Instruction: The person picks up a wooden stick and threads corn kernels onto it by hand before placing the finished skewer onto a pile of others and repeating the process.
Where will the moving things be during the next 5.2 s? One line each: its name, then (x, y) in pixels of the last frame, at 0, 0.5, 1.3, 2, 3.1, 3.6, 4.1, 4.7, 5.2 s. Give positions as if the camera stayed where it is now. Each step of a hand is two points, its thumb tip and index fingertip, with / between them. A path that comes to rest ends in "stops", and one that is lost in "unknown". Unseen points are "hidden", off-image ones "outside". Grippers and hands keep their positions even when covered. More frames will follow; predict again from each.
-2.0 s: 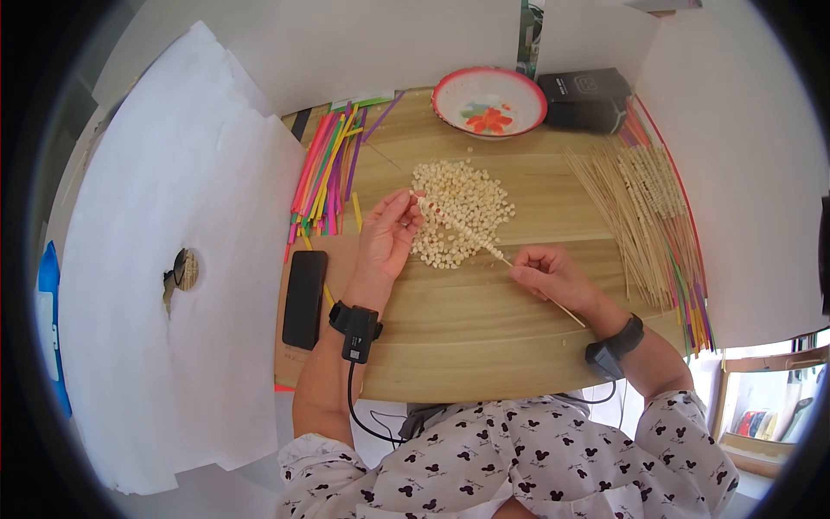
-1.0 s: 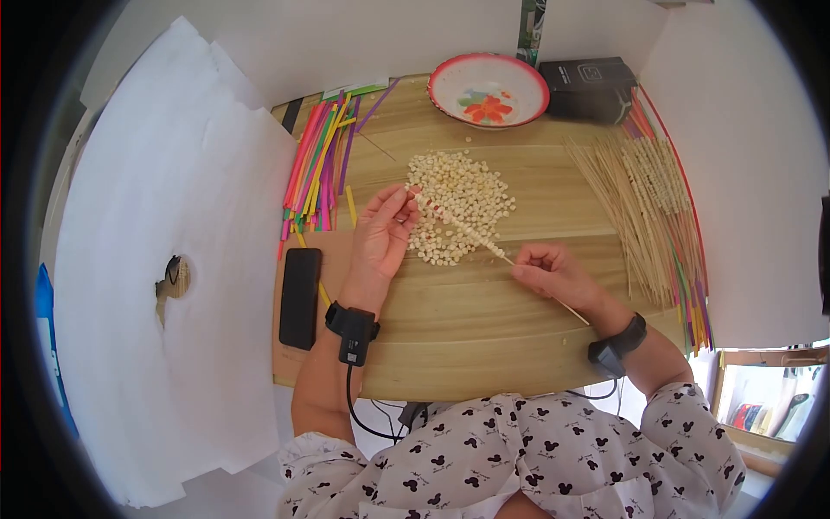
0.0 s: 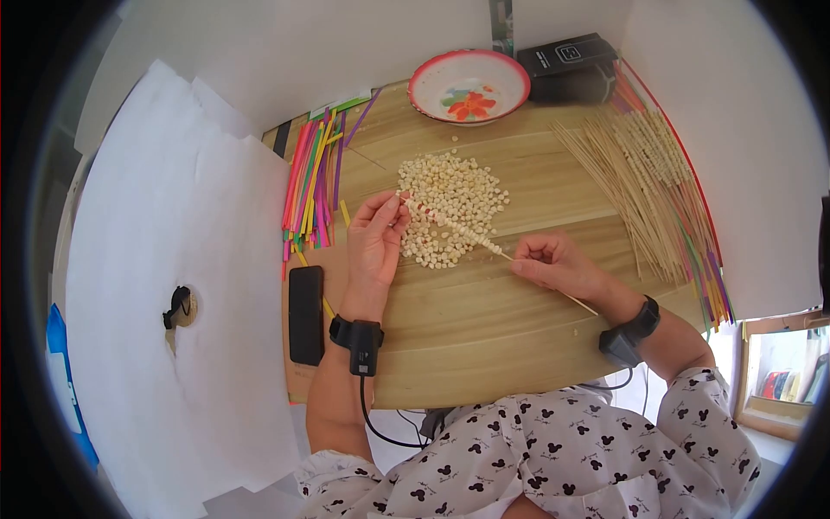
wooden skewer full of corn kernels: (498, 250) (498, 249) (500, 249) (501, 251) (502, 251) (504, 256) (503, 251) (516, 241) (515, 246)
left hand: (390, 202)/(391, 193) (392, 202)/(392, 193) (388, 200)/(396, 196) (393, 204)/(397, 198) (397, 205)/(402, 201) (401, 210)/(405, 205) (397, 204)/(401, 200) (424, 225)/(426, 221) (431, 235)/(430, 227)

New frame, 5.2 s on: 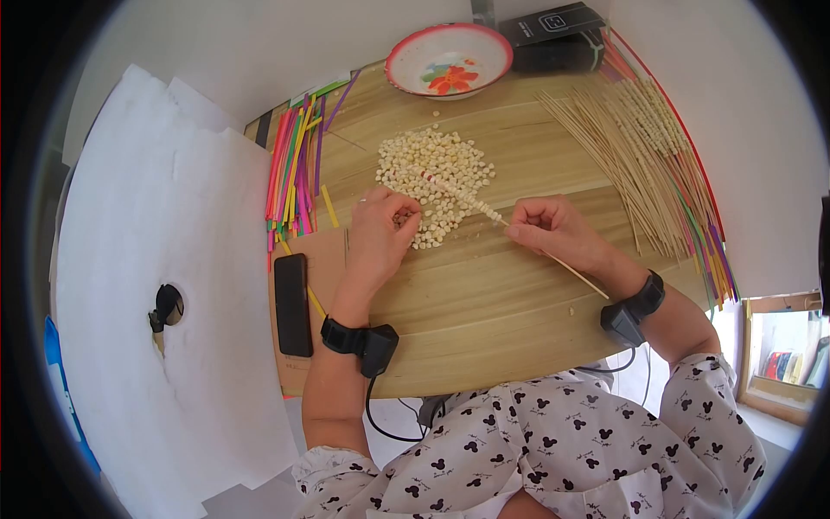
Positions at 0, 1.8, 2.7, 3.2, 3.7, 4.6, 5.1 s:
wooden skewer full of corn kernels: (502, 221) (489, 228) (485, 235) (487, 231) (488, 231) (483, 214) (491, 195)
left hand: (413, 215)/(412, 206) (379, 186)/(376, 173) (379, 188)/(376, 178) (380, 187)/(378, 176) (382, 187)/(379, 175) (375, 187)/(356, 160) (376, 190)/(371, 170)

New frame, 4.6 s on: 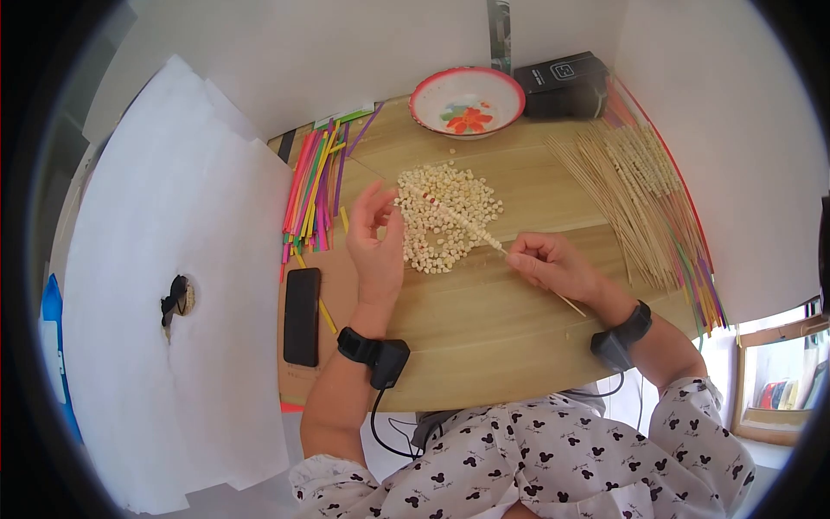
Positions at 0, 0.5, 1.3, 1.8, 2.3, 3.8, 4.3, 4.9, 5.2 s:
wooden skewer full of corn kernels: (493, 243) (501, 226) (641, 178) (681, 191) (682, 194) hidden hidden hidden hidden
left hand: (398, 211)/(383, 185) (397, 214)/(394, 196) (395, 215)/(400, 204) (399, 216)/(402, 205) (400, 217)/(404, 208) (563, 413)/(539, 420) (805, 251)/(789, 294) (601, 428)/(615, 420) (550, 369)/(559, 362)
right hand: (511, 259)/(521, 273) (525, 241)/(524, 263) (644, 191)/(636, 187) (682, 208)/(680, 203) (688, 203)/(688, 200) (612, 14)/(605, 20) (554, 111)/(545, 112) (596, 131)/(592, 132) (588, 136)/(584, 140)

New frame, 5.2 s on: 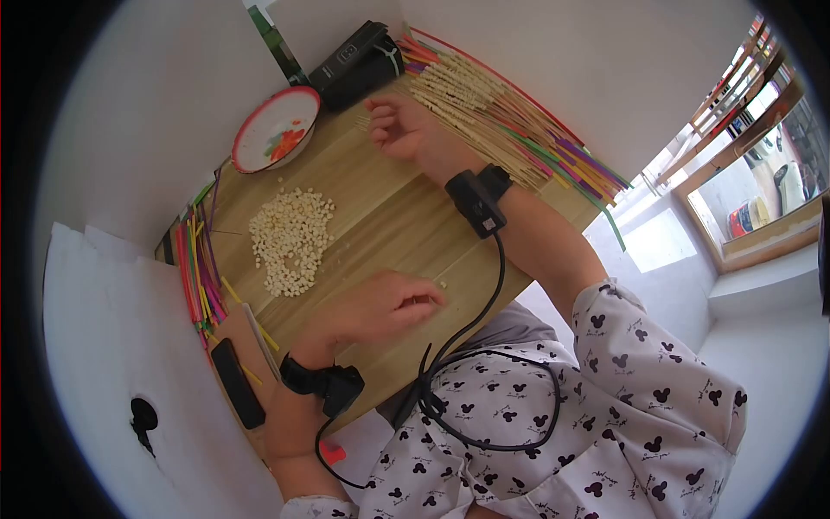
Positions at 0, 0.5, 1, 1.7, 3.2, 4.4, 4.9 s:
thin wooden stick: hidden hidden hidden (440, 147) (326, 283) (321, 287) (319, 287)
left hand: (434, 324)/(444, 313) (437, 243)/(446, 256) (426, 235)/(449, 258) (262, 251)/(270, 248) (239, 269)/(241, 261) (245, 278)/(245, 266) (244, 278)/(244, 268)
right hand: (373, 98)/(371, 103) (329, 140)/(329, 145) (331, 187)/(338, 182) (433, 134)/(439, 132) (340, 287)/(321, 279) stops

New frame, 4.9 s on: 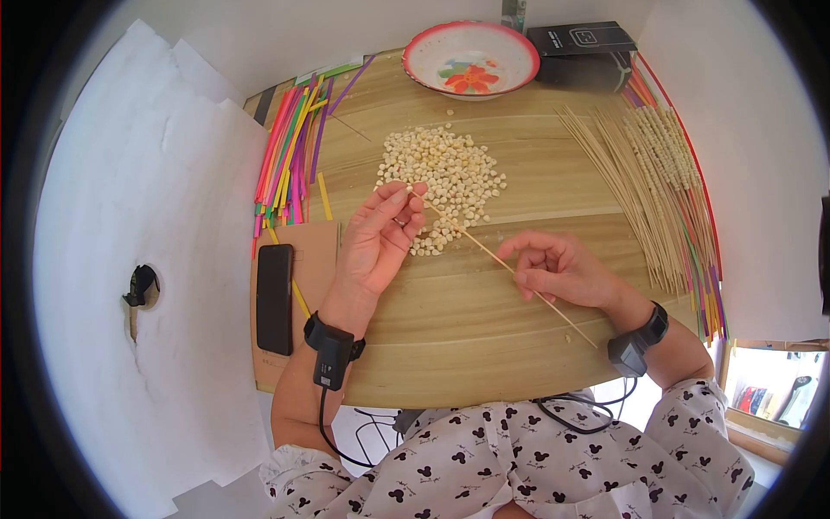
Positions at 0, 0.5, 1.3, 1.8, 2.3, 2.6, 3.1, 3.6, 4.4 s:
thin wooden stick: (501, 262) (504, 263) (508, 266) (506, 265) (507, 265) (509, 267) (526, 279) (520, 277) (530, 277)
pale corn kernel: (409, 188) (411, 190) (417, 192) (415, 191) (421, 196) (438, 205) (493, 249) (484, 241) (513, 256)
left hand: (396, 197)/(403, 185) (397, 199)/(404, 187) (405, 203)/(410, 190) (401, 199)/(411, 185) (408, 201)/(418, 190) (425, 210)/(435, 203) (482, 250)/(487, 243) (478, 243)/(481, 238) (483, 253)/(486, 245)
right hand: (520, 277)/(498, 258) (519, 279)/(499, 259) (522, 279)/(501, 259) (521, 279)/(501, 259) (520, 278)/(504, 269) (520, 276)/(504, 268) (521, 270)/(505, 265) (519, 277)/(512, 281) (521, 269)/(516, 275)

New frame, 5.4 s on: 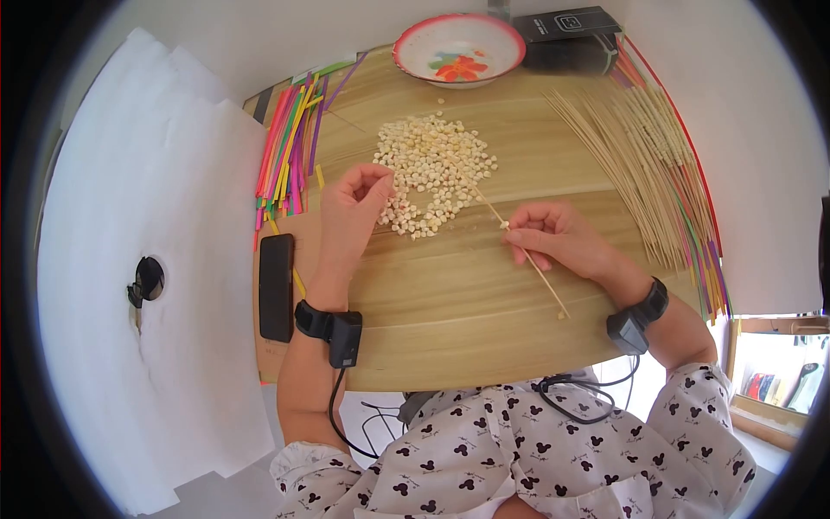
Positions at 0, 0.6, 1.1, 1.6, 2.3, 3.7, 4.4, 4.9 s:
thin wooden stick: (517, 243) (515, 243) (519, 247) (523, 251) (520, 255) (485, 239) stops
pale corn kernel: (504, 224) (503, 227) (504, 228) (505, 229) (503, 239) (498, 248) stops
left hand: (390, 178)/(391, 176) (377, 193)/(373, 192) (397, 194)/(390, 191) (395, 192)/(390, 186) (385, 178)/(386, 167) (387, 176)/(387, 160) (385, 180)/(387, 162) (387, 180)/(387, 167)

